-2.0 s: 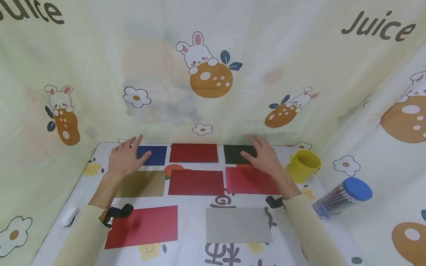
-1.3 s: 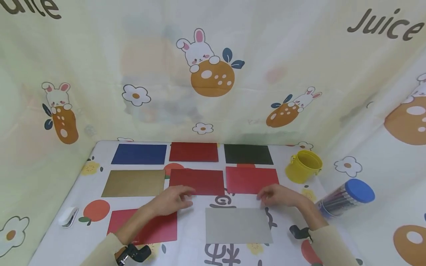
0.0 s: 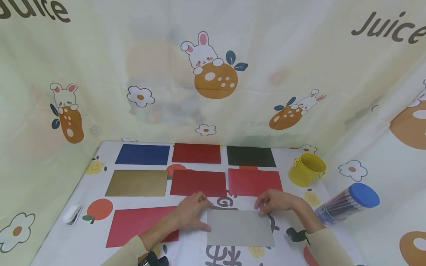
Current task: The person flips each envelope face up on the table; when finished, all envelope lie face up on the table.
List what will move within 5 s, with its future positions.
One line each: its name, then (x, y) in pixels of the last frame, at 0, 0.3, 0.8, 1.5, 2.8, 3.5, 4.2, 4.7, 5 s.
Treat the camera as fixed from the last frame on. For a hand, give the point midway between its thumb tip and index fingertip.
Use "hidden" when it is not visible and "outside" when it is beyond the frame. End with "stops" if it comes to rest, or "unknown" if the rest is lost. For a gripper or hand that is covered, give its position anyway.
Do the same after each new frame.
grey envelope: (240, 228) (240, 228) (240, 227) (236, 223) (207, 175) (202, 169) (203, 183) (210, 196) (215, 208)
left hand: (220, 215) (219, 216) (219, 215) (215, 210) (186, 174) (180, 170) (183, 174) (189, 184) (195, 193)
right hand: (263, 208) (263, 208) (263, 209) (263, 202) (244, 170) (239, 170) (239, 174) (243, 182) (248, 192)

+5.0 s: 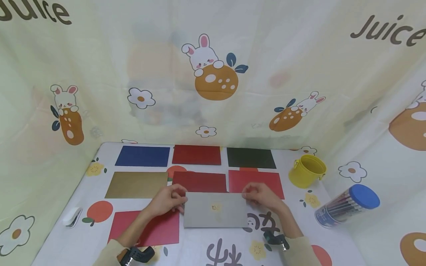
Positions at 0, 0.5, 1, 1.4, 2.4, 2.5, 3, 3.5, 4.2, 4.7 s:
grey envelope: (216, 210) (221, 219) (222, 222) stops
left hand: (196, 195) (200, 203) (200, 205) (199, 205) (199, 205) (198, 205) (188, 202) (167, 203) (150, 204) (150, 211)
right hand: (249, 193) (253, 201) (254, 202) (254, 203) (253, 203) (253, 203) (239, 201) (210, 202) (189, 205) (187, 206)

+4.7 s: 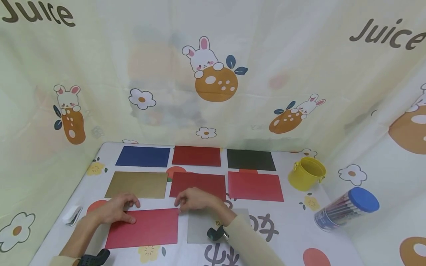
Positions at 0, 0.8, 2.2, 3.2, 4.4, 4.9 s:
bright pinkish-red envelope: (143, 228) (144, 227) (156, 206) (202, 185) (207, 181) (205, 170)
left hand: (149, 211) (148, 212) (146, 189) (184, 170) stops
right hand: (186, 207) (184, 207) (193, 186) (235, 170) (242, 169) (242, 169)

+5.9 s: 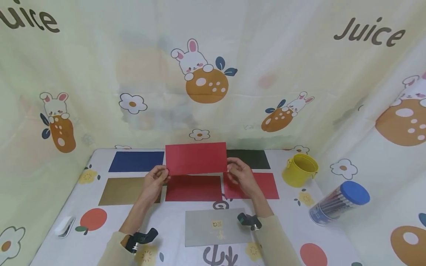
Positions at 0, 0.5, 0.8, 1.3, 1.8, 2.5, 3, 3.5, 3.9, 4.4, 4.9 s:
bright pinkish-red envelope: (196, 158) (193, 170) (192, 175) (181, 187) (163, 201) (144, 219) (142, 225) (140, 227) stops
left hand: (177, 169) (174, 170) (173, 173) (162, 182) (146, 189) (128, 204) (126, 208) (125, 211) (125, 211) (126, 211) (141, 201)
right hand: (234, 163) (230, 167) (227, 169) (216, 177) (200, 187) (184, 201) (182, 206) (181, 207) (182, 206) (183, 207) (189, 199)

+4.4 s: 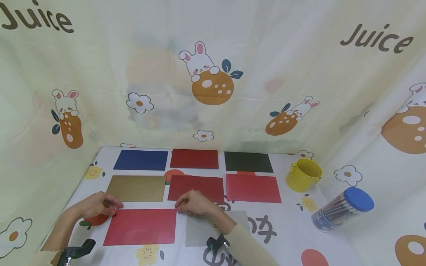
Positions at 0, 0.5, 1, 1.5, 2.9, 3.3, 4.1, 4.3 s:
left hand: (130, 208) (144, 199) (177, 184) (182, 181) (180, 179) (181, 180) (176, 179) (175, 179)
right hand: (185, 206) (191, 199) (224, 180) (229, 184) (227, 185) (228, 184) stops

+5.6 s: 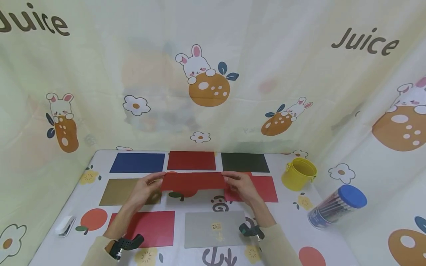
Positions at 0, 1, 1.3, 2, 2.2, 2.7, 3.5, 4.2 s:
left hand: (173, 176) (173, 177) (173, 177) (174, 179) (173, 180) (173, 181) (172, 186) (172, 186)
right hand: (230, 174) (230, 176) (229, 176) (227, 176) (227, 176) (226, 178) (226, 182) (224, 183)

